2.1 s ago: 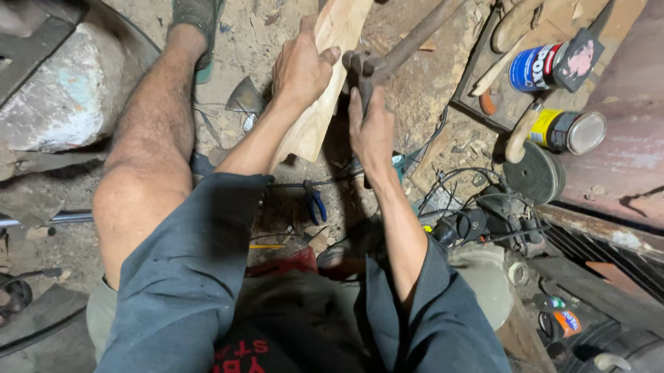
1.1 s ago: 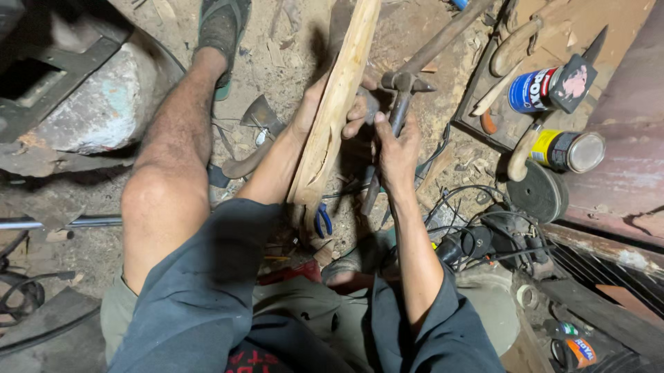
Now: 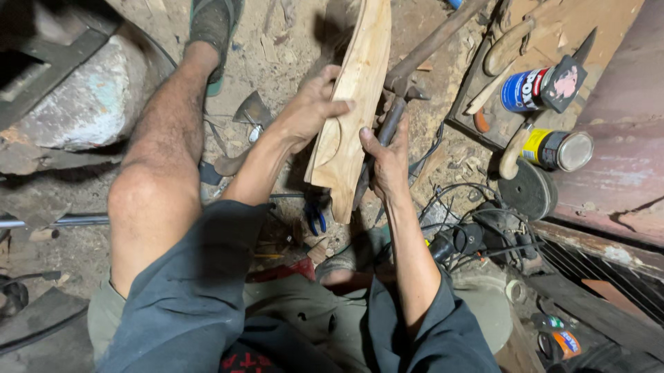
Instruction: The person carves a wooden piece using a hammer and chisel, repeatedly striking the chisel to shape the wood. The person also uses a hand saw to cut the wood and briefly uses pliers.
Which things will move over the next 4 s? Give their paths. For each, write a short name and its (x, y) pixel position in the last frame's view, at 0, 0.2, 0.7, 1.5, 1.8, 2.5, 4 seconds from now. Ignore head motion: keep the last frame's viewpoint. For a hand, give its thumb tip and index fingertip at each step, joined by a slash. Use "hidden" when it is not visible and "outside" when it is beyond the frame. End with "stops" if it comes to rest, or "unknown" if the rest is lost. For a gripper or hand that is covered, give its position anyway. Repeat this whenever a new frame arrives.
carved pale wooden piece: (359, 88) (355, 93) (354, 109) (360, 86) (358, 59) (345, 53) (366, 131)
small metal hammer: (390, 124) (398, 116) (380, 95) (414, 138) (395, 130) (391, 111) (404, 123)
left hand: (354, 103)/(348, 73) (349, 114)/(348, 92) (355, 105)/(351, 98) (346, 79)/(346, 79) (366, 96)/(351, 64) (352, 72)/(315, 32) (319, 78)/(349, 58)
right hand: (361, 131)/(388, 97) (378, 121)/(394, 105) (372, 105)/(383, 106) (389, 144)/(411, 128) (367, 137)/(385, 116) (379, 113)/(385, 117) (378, 138)/(388, 125)

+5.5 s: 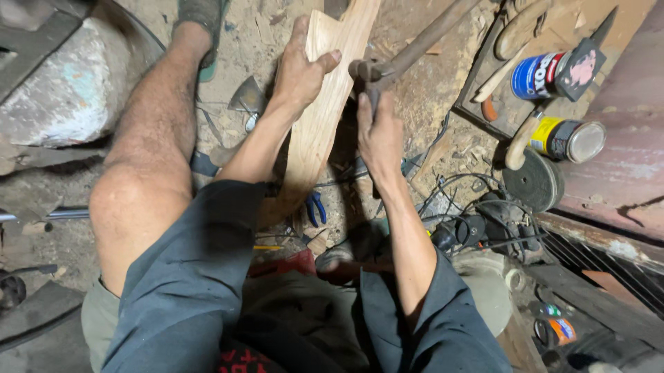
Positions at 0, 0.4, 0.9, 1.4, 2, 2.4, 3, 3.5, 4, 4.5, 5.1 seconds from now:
carved pale wooden piece: (320, 112) (320, 111) (320, 112) (319, 109) (329, 101) (319, 115) (319, 112) (318, 113) (401, 110) (372, 36) (344, 36)
small metal hammer: (373, 100) (380, 99) (374, 101) (398, 97) (396, 103) (385, 102) (377, 98) (376, 100) (419, 141) (411, 101) (392, 99)
left hand: (336, 57)/(308, 16) (333, 58)/(305, 20) (336, 54)/(302, 13) (321, 39)/(299, 18) (348, 70)/(339, 40) (336, 65)/(319, 35) (337, 63)/(317, 28) (337, 64)/(315, 27) (384, 92)/(403, 101) (372, 73)/(334, 20) (341, 57)/(315, 16)
right hand: (369, 98)/(372, 96) (370, 96)/(375, 96) (366, 97)/(373, 95) (389, 90)/(385, 91) (384, 97)/(384, 98) (375, 99)/(375, 101) (366, 93)/(371, 95) (366, 98)/(368, 99) (436, 105)/(405, 105) (389, 104)/(405, 76) (383, 95)/(391, 91)

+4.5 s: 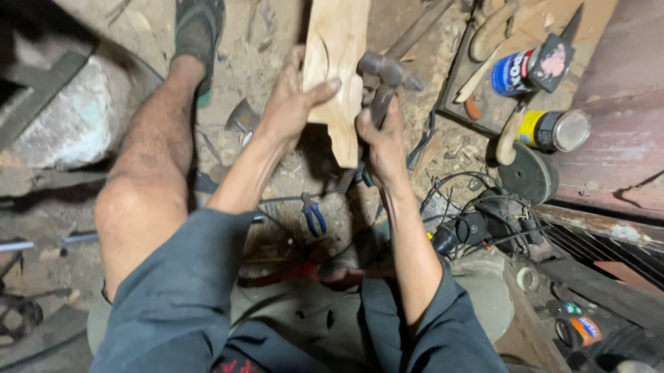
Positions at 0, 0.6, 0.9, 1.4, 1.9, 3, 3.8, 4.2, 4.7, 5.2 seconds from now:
carved pale wooden piece: (337, 52) (318, 55) (310, 54) (310, 50) (309, 49) (312, 48) (347, 177) (312, 170) (286, 176) (290, 177)
small metal hammer: (380, 106) (366, 107) (377, 104) (362, 118) (355, 108) (365, 116) (374, 135) (351, 149) (381, 115) (354, 104)
left hand: (340, 84)/(304, 41) (317, 74)/(291, 40) (308, 57)/(269, 24) (300, 34)/(264, 16) (301, 35)/(254, 20) (303, 36)/(256, 18) (306, 114)/(328, 107) (308, 87)/(302, 82) (309, 96)/(298, 97) (310, 94)/(301, 99)
right hand: (359, 111)/(372, 84) (356, 104)/(365, 99) (369, 97)/(371, 96) (352, 107)/(367, 92) (348, 108)/(353, 101) (354, 112)/(359, 113) (350, 148)/(362, 133) (329, 155)/(340, 141) (366, 113)/(377, 99) (347, 101)/(355, 88)

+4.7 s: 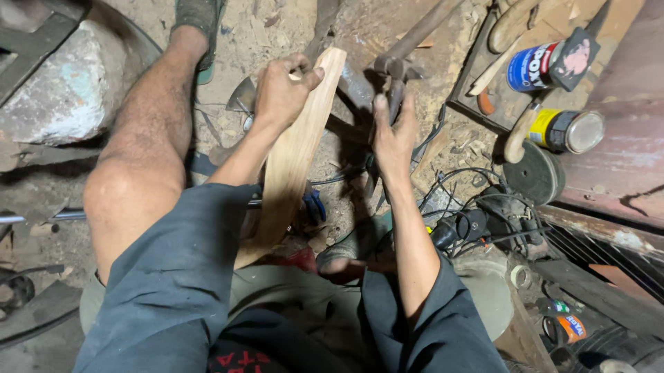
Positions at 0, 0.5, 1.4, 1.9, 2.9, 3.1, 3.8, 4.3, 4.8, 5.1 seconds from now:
carved pale wooden piece: (290, 161) (294, 161) (291, 163) (295, 158) (380, 39) (366, 38) (335, 15) (336, 17) (374, 17) (360, 110)
small metal hammer: (394, 102) (366, 88) (374, 86) (366, 95) (432, 97) (415, 95) (373, 95) (364, 101) (408, 99) (432, 136)
left hand: (319, 76)/(308, 77) (321, 74)/(310, 79) (320, 73)/(311, 74) (321, 76)/(310, 77) (351, 96)/(341, 54) (356, 95)/(309, 52) (330, 32)/outside (332, 37)/outside (366, 86)/(342, 51) (362, 142)/(400, 81)
right hand: (379, 99)/(392, 85) (360, 84)/(369, 71) (363, 83)/(367, 76) (359, 89)/(370, 71) (391, 99)/(416, 81) (381, 94)/(401, 71) (365, 95)/(384, 75) (356, 99)/(365, 96) (377, 105)/(408, 81) (410, 157)/(429, 117)

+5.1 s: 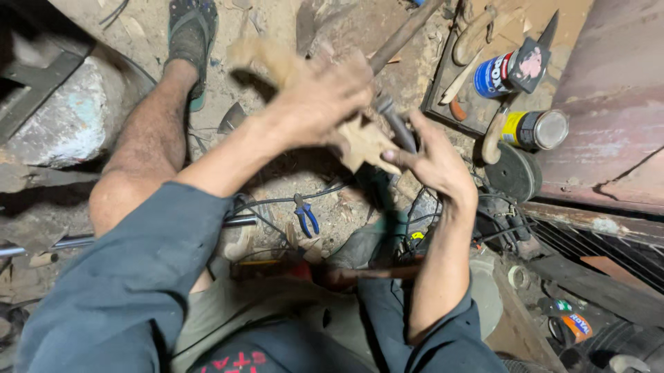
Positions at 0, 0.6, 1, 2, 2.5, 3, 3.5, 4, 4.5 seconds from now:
carved pale wooden piece: (337, 119) (289, 147) (287, 152) (289, 148) (356, 79) (336, 52) (301, 41) (304, 42) (307, 44)
small metal hammer: (403, 137) (403, 113) (355, 103) (351, 102) (383, 137) (377, 106) (363, 105) (352, 98) (349, 102)
left hand: (342, 148)/(368, 90) (300, 89)/(276, 75) (299, 89)/(271, 78) (298, 89)/(269, 78) (337, 96)/(346, 81) (317, 74)/(315, 59) (306, 58)/(291, 33) (310, 56)/(284, 28) (313, 63)/(281, 36)
right hand: (385, 157)/(398, 121) (391, 109)/(394, 103) (347, 107)/(353, 103) (342, 103)/(348, 94) (408, 94)/(375, 97) (343, 108)/(367, 95) (350, 101)/(356, 102) (343, 95)/(350, 88) (340, 103)/(345, 99)

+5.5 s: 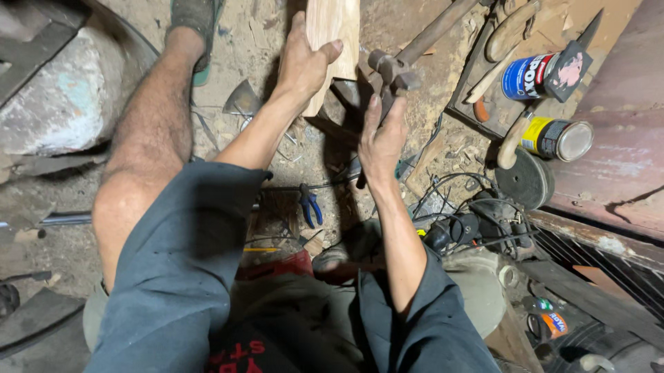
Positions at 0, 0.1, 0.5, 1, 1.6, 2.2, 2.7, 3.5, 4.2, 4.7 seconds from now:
carved pale wooden piece: (333, 26) (335, 23) (334, 19) (333, 26) (342, 18) (350, 12) (358, 15) (390, 135) (317, 118) (314, 120)
small metal hammer: (386, 102) (371, 105) (381, 98) (373, 106) (405, 107) (398, 115) (397, 121) (413, 172) (397, 120) (381, 109)
left hand: (338, 48)/(302, 12) (340, 46)/(304, 8) (339, 42)/(311, 6) (339, 51)/(313, 18) (336, 24)/(333, 38) (327, 33)/(357, 53) (338, 38)/(379, 51) (382, 89)/(391, 125) (340, 68)/(309, 30) (344, 55)/(313, 15)
right hand: (375, 100)/(382, 94) (364, 101)/(373, 99) (370, 95)/(374, 97) (365, 102)/(372, 95) (395, 117)/(408, 108) (392, 117)/(411, 111) (395, 116)/(403, 116) (430, 140)/(457, 98) (393, 125)/(410, 125) (374, 121)/(379, 126)

